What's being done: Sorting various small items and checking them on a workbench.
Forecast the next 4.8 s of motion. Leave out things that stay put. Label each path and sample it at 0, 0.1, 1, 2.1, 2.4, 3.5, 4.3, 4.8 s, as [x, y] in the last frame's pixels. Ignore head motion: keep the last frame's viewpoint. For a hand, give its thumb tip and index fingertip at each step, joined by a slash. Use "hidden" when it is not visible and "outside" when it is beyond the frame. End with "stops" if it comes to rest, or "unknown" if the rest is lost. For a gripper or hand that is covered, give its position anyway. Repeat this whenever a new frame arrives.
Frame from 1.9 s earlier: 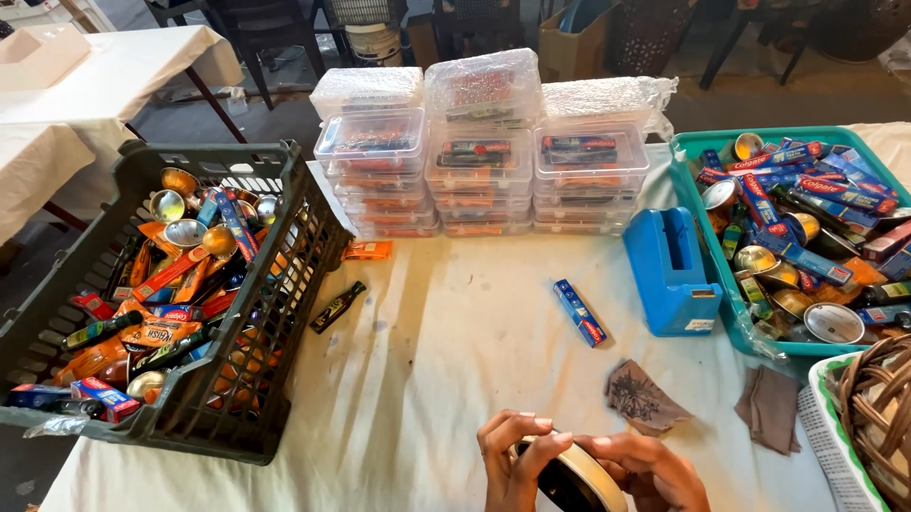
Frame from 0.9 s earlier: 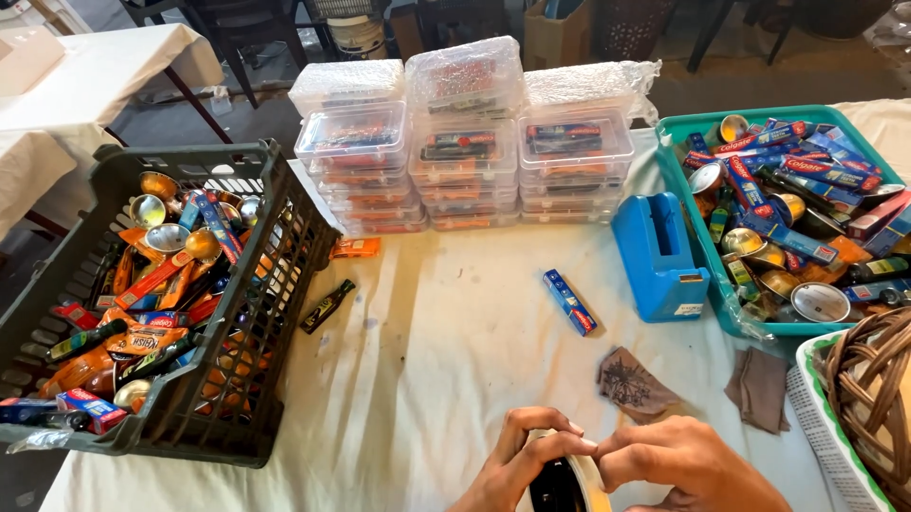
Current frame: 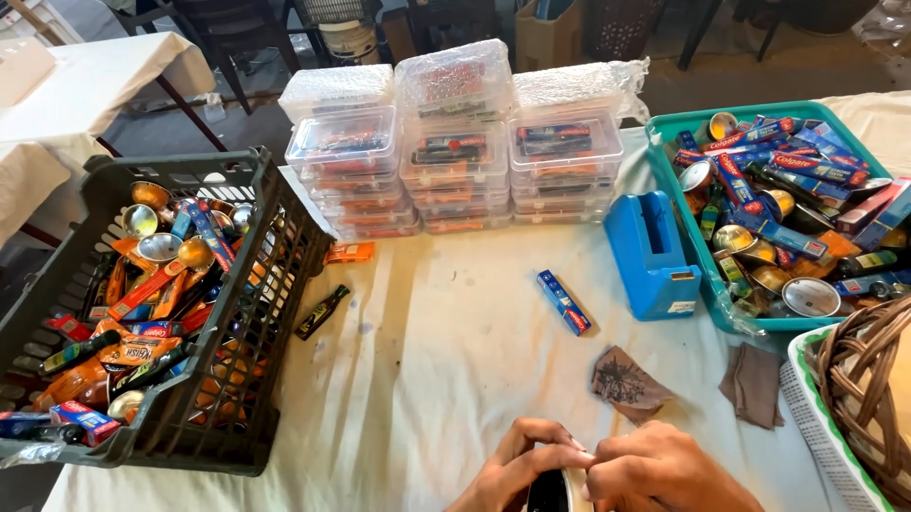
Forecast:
tape roll with black core: [559, 491] [560, 490] [558, 495] [547, 468] [532, 429] [556, 475] [560, 487] [549, 477]
left hand: [567, 494]/[580, 460] [564, 493]/[581, 457] [565, 493]/[584, 478] [565, 496]/[566, 421] [576, 483]/[535, 367] outside/[544, 448] [571, 511]/[551, 465] [564, 508]/[539, 456]
right hand: [601, 496]/[603, 488] [603, 492]/[603, 489] outside/[605, 499] [593, 470]/[595, 454] [576, 450]/[560, 393] [601, 503]/[585, 441] [603, 477]/[592, 461] [603, 482]/[584, 466]

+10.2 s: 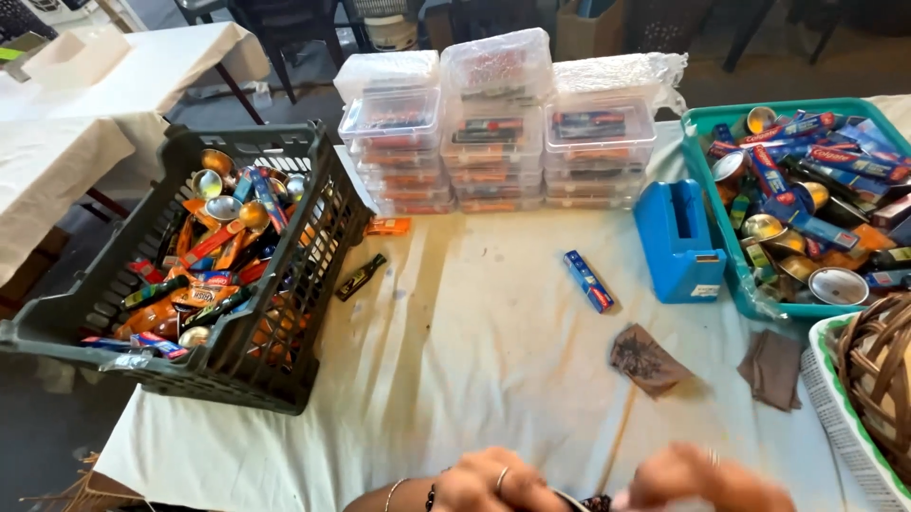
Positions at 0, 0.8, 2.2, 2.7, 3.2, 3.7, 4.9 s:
tape roll with black core: [564, 503] [531, 383] [628, 267] [669, 265] [717, 224] [738, 192] [685, 218]
left hand: [511, 490]/[502, 500] [512, 378]/[509, 357] [606, 251]/[627, 234] [630, 264]/[635, 218] [675, 287]/[705, 290] [703, 277]/[724, 281] [721, 255]/[739, 259]
right hand: [652, 502]/[643, 487] [605, 403]/[612, 405] [714, 339]/[698, 318] [717, 251]/[677, 220] [798, 207]/[733, 170] [768, 167]/[743, 148] [669, 187]/[681, 178]

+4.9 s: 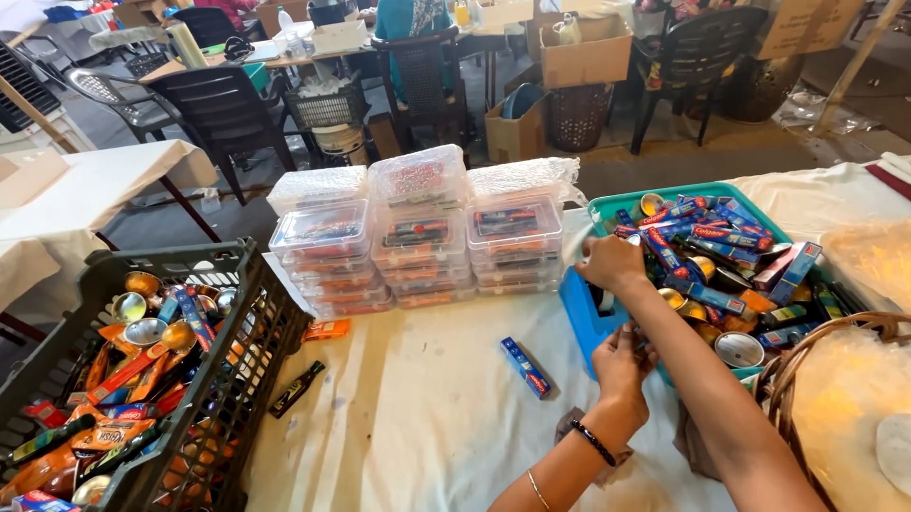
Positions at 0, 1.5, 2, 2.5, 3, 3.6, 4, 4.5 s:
left hand: [627, 325]/[643, 326] [594, 285]/[606, 285] [614, 313]/[626, 310] [627, 364]/[640, 359] [628, 382]/[640, 379] [756, 497]/[759, 451] [773, 479]/[761, 455] [790, 487]/[754, 427]
right hand: [577, 266]/[586, 257] [576, 204]/[586, 208] [614, 247]/[610, 256] [640, 338]/[642, 346] [617, 354]/[623, 359] [789, 480]/[788, 464] [816, 464]/[835, 460] [808, 475]/[811, 439]

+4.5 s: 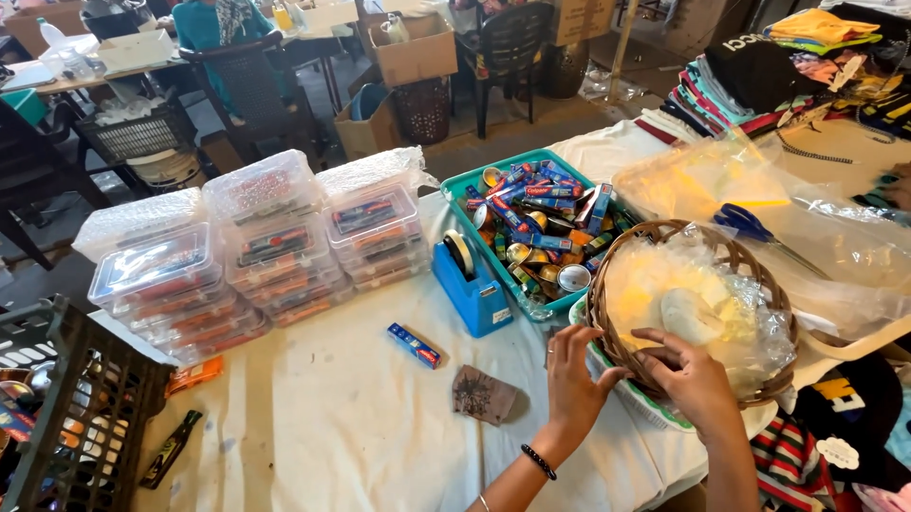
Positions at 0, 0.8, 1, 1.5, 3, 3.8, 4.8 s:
small blue toothpaste box: [414, 346] [414, 346] [414, 346] [414, 346] [389, 399] [390, 398] [409, 393]
stained brown cloth: [487, 395] [487, 395] [487, 395] [485, 391] [415, 374] [407, 366] [433, 364]
left hand: [629, 368]/[598, 332] [622, 355]/[634, 341] [614, 344]/[638, 337] [396, 420]/[390, 397] [386, 419]/[371, 387] [382, 417]/[374, 396] [401, 416]/[387, 399]
right hand: [641, 357]/[639, 330] [633, 353]/[636, 332] [649, 339]/[646, 326] [519, 401]/[511, 381] [435, 394]/[423, 382] [427, 382]/[416, 369] [449, 377]/[426, 362]

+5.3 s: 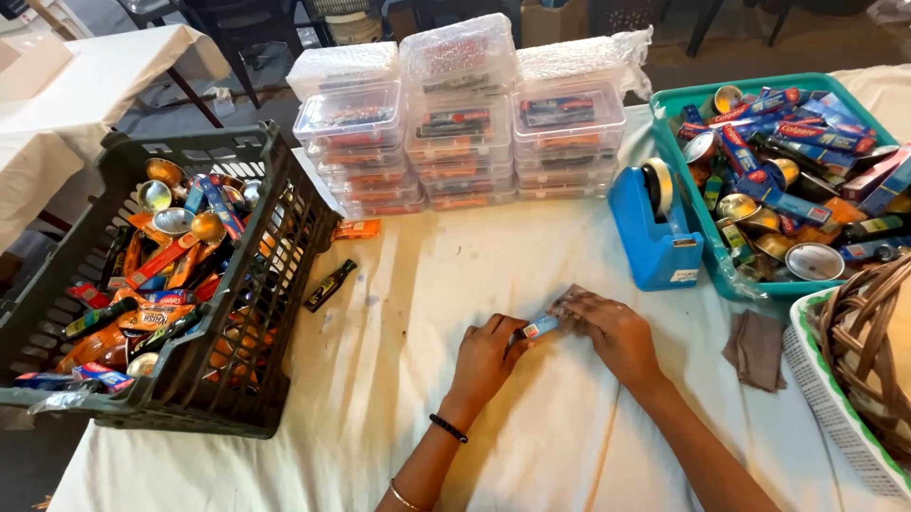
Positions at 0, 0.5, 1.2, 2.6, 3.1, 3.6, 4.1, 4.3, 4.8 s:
small blue toothpaste box: [539, 327] [537, 334] [539, 334] [549, 314] [539, 322] [551, 316] [544, 325] [559, 319] [543, 325]
stained brown cloth: [572, 304] [558, 306] [564, 307] [536, 311] [565, 286] [532, 311] [570, 287] [540, 311] [572, 290]
left hand: [529, 344]/[523, 329] [527, 354]/[519, 336] [529, 344]/[520, 335] [515, 339]/[509, 317] [527, 345]/[508, 314] [519, 348]/[509, 307] [529, 350]/[517, 319] [525, 344]/[516, 318] [524, 350]/[518, 331]
right hand: [591, 321]/[573, 303] [575, 335]/[550, 314] [574, 333]/[551, 313] [535, 364]/[529, 315] [562, 335]/[565, 288] [533, 373]/[525, 324] [588, 328]/[564, 292] [557, 349]/[531, 328] [585, 323]/[560, 302]

